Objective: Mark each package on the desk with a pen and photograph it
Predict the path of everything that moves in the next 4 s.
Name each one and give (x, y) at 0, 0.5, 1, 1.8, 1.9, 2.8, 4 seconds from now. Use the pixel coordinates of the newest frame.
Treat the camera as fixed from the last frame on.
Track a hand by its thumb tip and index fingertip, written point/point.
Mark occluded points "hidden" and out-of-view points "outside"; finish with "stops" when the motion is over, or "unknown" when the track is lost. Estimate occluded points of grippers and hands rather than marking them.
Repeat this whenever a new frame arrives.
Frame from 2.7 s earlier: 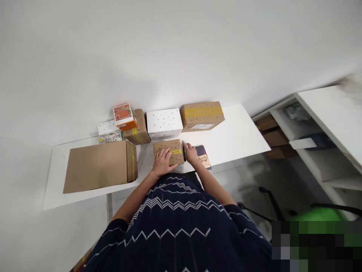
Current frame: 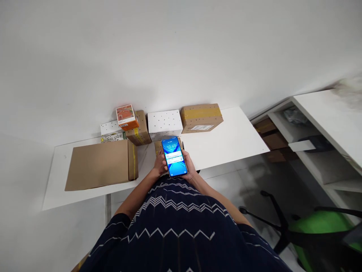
smartphone with patterned case: (174, 156) (195, 151) (198, 154) stops
dotted brown box with yellow tape: (169, 150) (169, 150) (170, 151) (201, 127) (211, 116) (216, 102) (216, 102)
white dotted box with avocado picture: (165, 124) (165, 124) (165, 124) (165, 124) (165, 124) (165, 123) (169, 144)
right hand: (179, 148)/(166, 153) (198, 147)/(192, 146) (195, 157)/(200, 152) (219, 134)/(216, 130) (228, 122)/(222, 122) (178, 126)/(179, 126) (187, 145)/(184, 147)

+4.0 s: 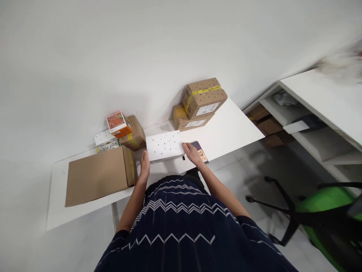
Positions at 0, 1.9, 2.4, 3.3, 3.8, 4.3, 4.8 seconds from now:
black pen: (184, 157) hidden hidden (198, 145) (196, 137) (180, 144) (179, 143)
white dotted box with avocado picture: (165, 146) (166, 153) stops
left hand: (146, 151)/(148, 149) (147, 158)/(148, 159) (149, 167)/(145, 159) (157, 158)/(150, 153) (159, 158)/(149, 150) (177, 160)/(177, 152) (177, 160)/(178, 152)
right hand: (183, 143)/(181, 146) (187, 152)/(186, 156) (184, 154)/(183, 156) (199, 146)/(201, 140) (199, 134)/(199, 138) (176, 143)/(177, 142) (175, 143)/(174, 144)

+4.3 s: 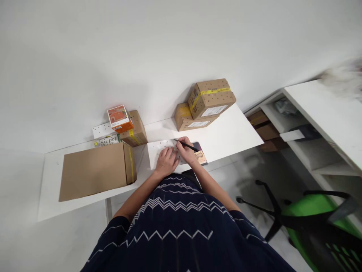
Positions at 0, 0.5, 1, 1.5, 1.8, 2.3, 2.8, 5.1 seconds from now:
smartphone with patterned case: (200, 154) (200, 154) (200, 154) (200, 154) (200, 154) (200, 154) (198, 150) (176, 156)
black pen: (186, 145) (185, 145) (184, 145) (198, 145) (188, 151) hidden hidden hidden
left hand: (178, 159)/(178, 152) (178, 160)/(179, 152) (178, 160)/(179, 152) (182, 166)/(179, 153) (180, 164)/(177, 151) stops
right hand: (178, 142)/(179, 142) (177, 142)/(175, 143) (177, 142)/(176, 143) (192, 138)/(189, 136) (190, 151)/(184, 145) (185, 151)/(180, 144) (193, 156)/(201, 149) (180, 147)/(166, 149)

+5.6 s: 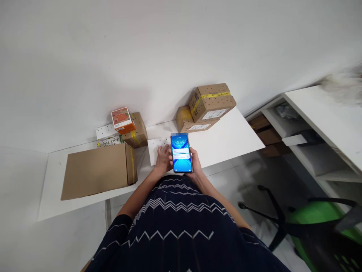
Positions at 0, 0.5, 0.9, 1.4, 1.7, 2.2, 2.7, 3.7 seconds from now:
smartphone with patterned case: (182, 153) (207, 155) (204, 155) stops
white dotted box with avocado picture: (166, 151) (168, 147) (165, 133) (164, 124) stops
small orange box: (123, 121) (123, 121) (123, 121) (123, 121) (122, 119) (143, 119) (170, 148) (170, 154)
right hand: (188, 147)/(175, 147) (203, 156)/(207, 152) (200, 159)/(205, 154) (200, 158)/(205, 154) (200, 156)/(206, 152) (186, 148)/(185, 144) (174, 155)/(176, 142) (180, 157)/(177, 153)

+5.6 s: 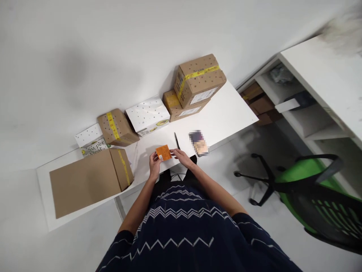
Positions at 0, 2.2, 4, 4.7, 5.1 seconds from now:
black pen: (177, 141) (177, 141) (181, 141) (184, 146) (181, 149)
left hand: (162, 158)/(156, 152) (162, 162)/(155, 155) (160, 157)/(155, 153) (176, 157)/(174, 153) (175, 157)/(173, 153)
right hand: (172, 149)/(169, 152) (183, 182)/(185, 183) (181, 142)/(181, 140) (176, 147)/(176, 146) (173, 149)/(172, 148)

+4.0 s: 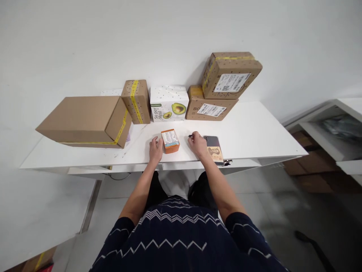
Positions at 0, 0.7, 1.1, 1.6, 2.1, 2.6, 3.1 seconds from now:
black pen: (191, 137) (192, 131) (187, 131) (185, 131) (184, 137) stops
left hand: (161, 139)/(158, 137) (178, 146)/(178, 141) stops
right hand: (191, 138)/(191, 137) (183, 130)/(184, 131) (179, 131)/(178, 133) (178, 131)/(177, 133) (187, 136)/(184, 131) (202, 146)/(212, 138) (206, 154)/(216, 146)

